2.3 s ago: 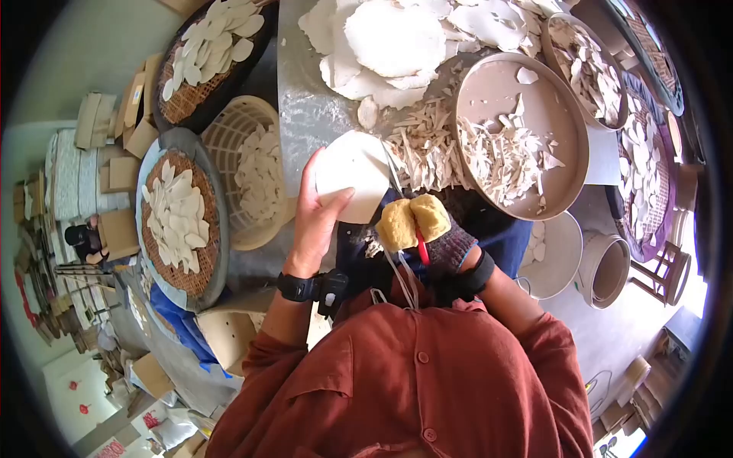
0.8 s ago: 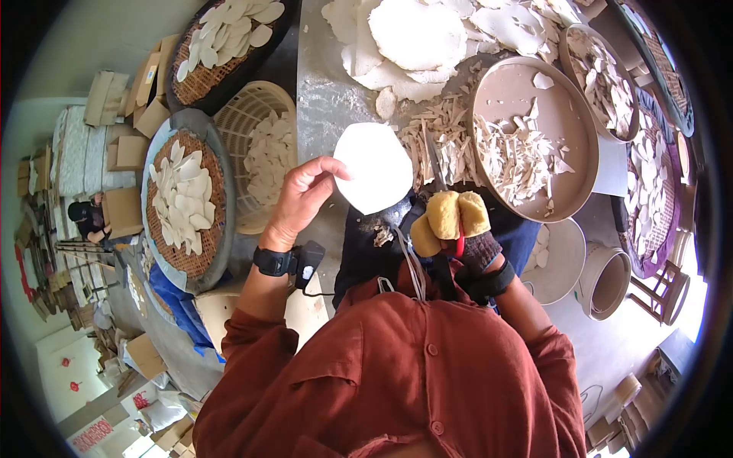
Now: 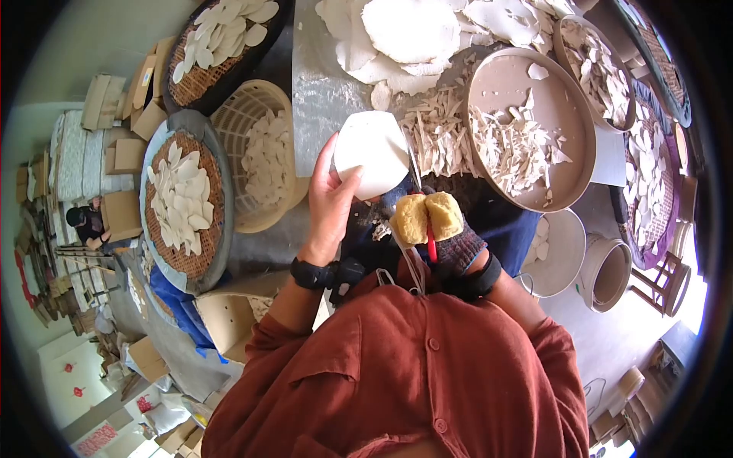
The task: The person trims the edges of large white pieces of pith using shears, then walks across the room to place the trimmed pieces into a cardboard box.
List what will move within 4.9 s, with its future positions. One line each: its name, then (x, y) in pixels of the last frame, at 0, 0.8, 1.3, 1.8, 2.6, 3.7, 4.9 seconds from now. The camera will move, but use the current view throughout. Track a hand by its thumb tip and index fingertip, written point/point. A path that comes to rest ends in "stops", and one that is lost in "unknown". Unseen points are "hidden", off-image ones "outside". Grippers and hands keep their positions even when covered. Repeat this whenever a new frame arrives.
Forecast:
shears with yellow padded handles: (421, 200) (433, 193) (456, 198) (419, 230) (446, 236) (443, 229) (465, 205)
rounded white pith slice: (371, 153) (377, 163) (265, 74) hidden hidden hidden hidden
small oval pith piece: (381, 95) (381, 95) (381, 95) (376, 96) (411, 166) hidden hidden
large round white pith slice: (410, 27) (410, 27) (410, 27) (410, 27) (410, 27) (401, 31) (377, 114)
left hand: (362, 171)/(343, 136) (363, 174)/(354, 138) (259, 101)/(261, 89) (379, 99)/(371, 94) (410, 169)/(421, 156) (373, 55)/(368, 56) (357, 160)/(333, 130)
right hand: (416, 212)/(402, 208) (427, 213)/(421, 217) (462, 216)/(446, 214) (419, 246)/(416, 222) (443, 240)/(437, 228) (434, 234)/(430, 220) (445, 229)/(459, 197)

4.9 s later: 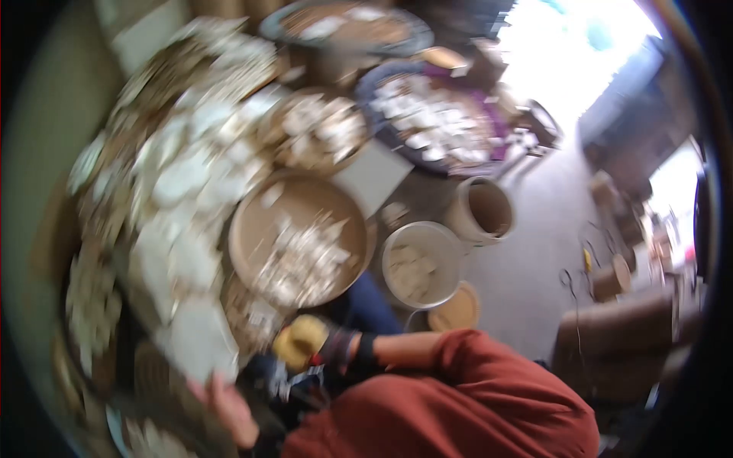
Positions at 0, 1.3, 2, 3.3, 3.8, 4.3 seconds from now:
shears with yellow padded handles: (293, 341) (274, 357) (269, 348) stops
large round white pith slice: (199, 340) (216, 348) (218, 347) (214, 359) stops
right hand: (298, 365)/(284, 342) (283, 372)/(268, 358) (274, 367)/(262, 352) (281, 375)/(273, 369) (279, 372)/(275, 368) (274, 366)/(269, 364)

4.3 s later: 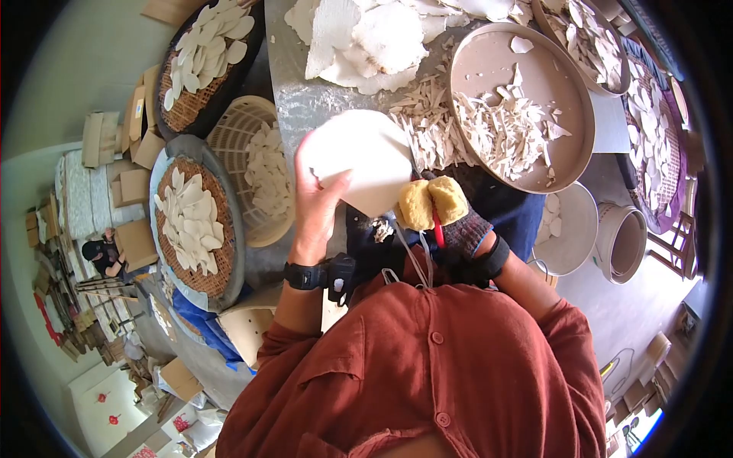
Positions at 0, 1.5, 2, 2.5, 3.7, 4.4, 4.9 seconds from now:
shears with yellow padded handles: (425, 187) (423, 190) (423, 185) (423, 190) (417, 197) (424, 200) (442, 201)
large round white pith slice: (359, 159) (356, 152) (361, 161) (357, 161) (341, 168) (336, 172) (172, 31)
left hand: (352, 174)/(316, 135) (352, 178)/(320, 151) (351, 182)/(327, 143) (346, 181)/(328, 144) (324, 170)/(298, 147) (329, 169)/(318, 137) (242, 94)/(242, 85)
right hand: (411, 205)/(408, 198) (412, 220)/(408, 205) (410, 215)/(408, 203) (411, 217)/(407, 207) (409, 228)/(411, 219) (421, 220)/(416, 223) (441, 222)/(434, 219)

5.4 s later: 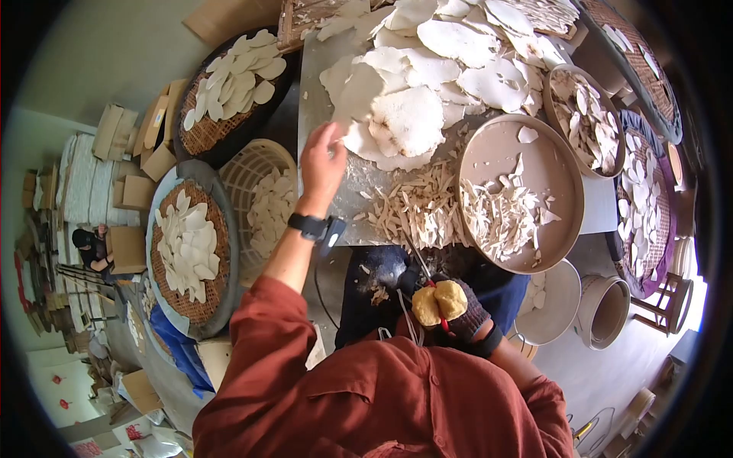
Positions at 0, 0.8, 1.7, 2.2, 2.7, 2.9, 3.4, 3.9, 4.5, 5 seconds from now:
shears with yellow padded handles: (433, 286) (448, 279) (447, 277) (446, 266) (438, 260) (438, 259) (428, 265) (423, 265) (421, 261) (423, 258)
brown-streaked pith slice: (407, 120) (407, 120) (379, 201) (376, 206) (388, 233) (386, 233) (376, 230) (372, 223) (371, 225) (376, 227)
elongated white pith slice: (356, 97) (401, 196) stops
left hand: (337, 142)/(332, 126) (339, 188)/(332, 168) (354, 224)/(354, 214) (353, 224)/(343, 206) (364, 255)/(351, 237) (365, 254)/(349, 233) (363, 244)/(333, 208) (363, 240)/(334, 205) (369, 243)/(335, 208) (371, 245)/(338, 210)
right hand: (426, 310)/(425, 291) (442, 298)/(437, 285) (444, 296)/(438, 287) (433, 284)/(426, 280) (446, 261)/(430, 254) (423, 272)/(414, 263) (415, 287)/(409, 273) (410, 289)/(403, 277) (406, 284)/(402, 272) (404, 284)/(404, 269)

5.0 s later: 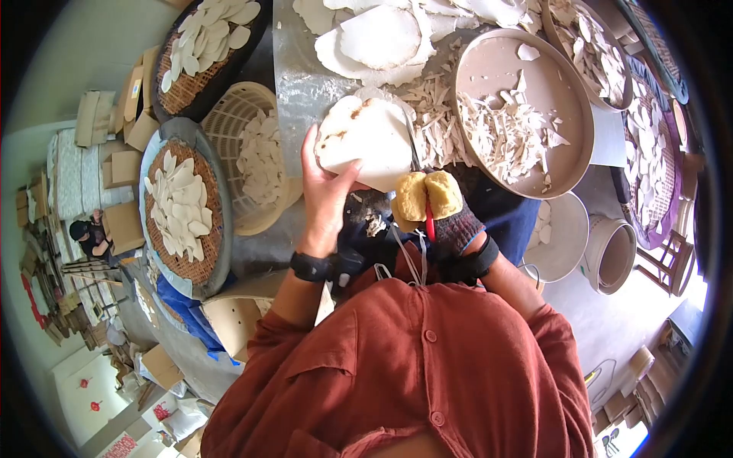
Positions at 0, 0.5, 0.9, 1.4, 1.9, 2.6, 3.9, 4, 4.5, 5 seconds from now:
shears with yellow padded handles: (421, 179) (426, 178) (425, 182) (416, 201) (412, 199) (409, 191) (433, 200) (427, 205) (430, 202) (447, 198)
brown-streaked pith slice: (364, 142) (365, 142) (366, 143) (375, 130) (382, 137) (381, 133) (340, 93) (334, 83) (378, 109) (409, 97)
left hand: (360, 164)/(320, 130) (368, 167)/(322, 132) (359, 163)/(316, 117) (347, 146)/(336, 117) (355, 148)/(349, 119) (357, 145)/(353, 117) (317, 122)/(315, 119) (310, 117)/(310, 120) (358, 142)/(364, 146) (387, 165)/(387, 142)
right hand: (402, 208)/(402, 192) (410, 202)/(409, 190) (431, 190)/(410, 191) (415, 233)/(408, 223) (404, 222)/(395, 222) (396, 220)/(399, 214) (431, 230)/(430, 208) (429, 238)/(422, 213) (429, 245)/(422, 221) (447, 215)/(439, 212)

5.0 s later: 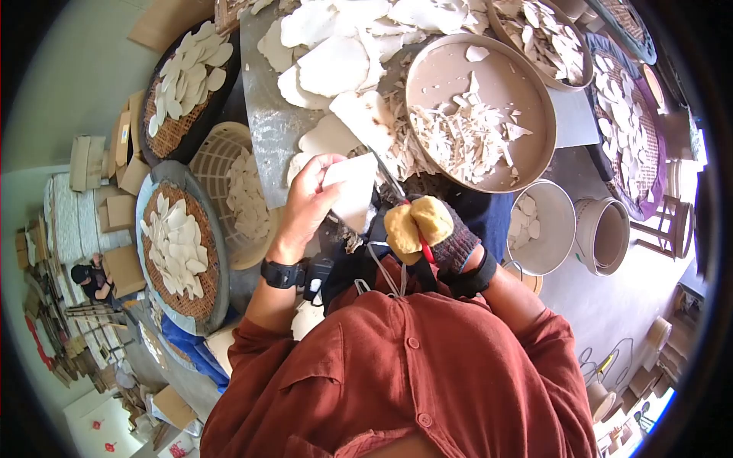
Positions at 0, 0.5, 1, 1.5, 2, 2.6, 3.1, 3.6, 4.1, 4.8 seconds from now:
shears with yellow padded handles: (407, 206) (515, 208) (565, 178) (492, 178) (566, 103) (404, 224) (414, 219) (418, 206) (402, 204) (402, 208)
brown-streaked pith slice: (365, 119) (365, 119) (363, 113) (441, 218) hidden hidden hidden hidden hidden hidden
elongated white pith slice: (324, 140) (324, 140) (324, 140) (324, 140) (324, 140) (333, 140) (313, 118) (335, 141) (346, 157) (346, 160)
triangular white pith piece: (353, 189) (460, 226) hidden hidden hidden hidden hidden hidden hidden hidden
left hand: (344, 183)/(342, 163) (390, 158)/(383, 149) (347, 115)/(348, 116) (420, 198)/(423, 196) (351, 185)/(351, 184) (323, 164)/(307, 139) (301, 136)/(301, 128) (327, 138)/(332, 132) (346, 159)/(328, 142) (349, 162)/(329, 136)
right hand: (409, 222)/(402, 220) (498, 222)/(499, 197) (556, 197)/(542, 190) (484, 192)/(482, 176) (553, 111)/(532, 97) (402, 242)/(397, 228) (420, 231)/(411, 220) (424, 211)/(410, 215) (401, 217)/(390, 211) (401, 223)/(389, 214)

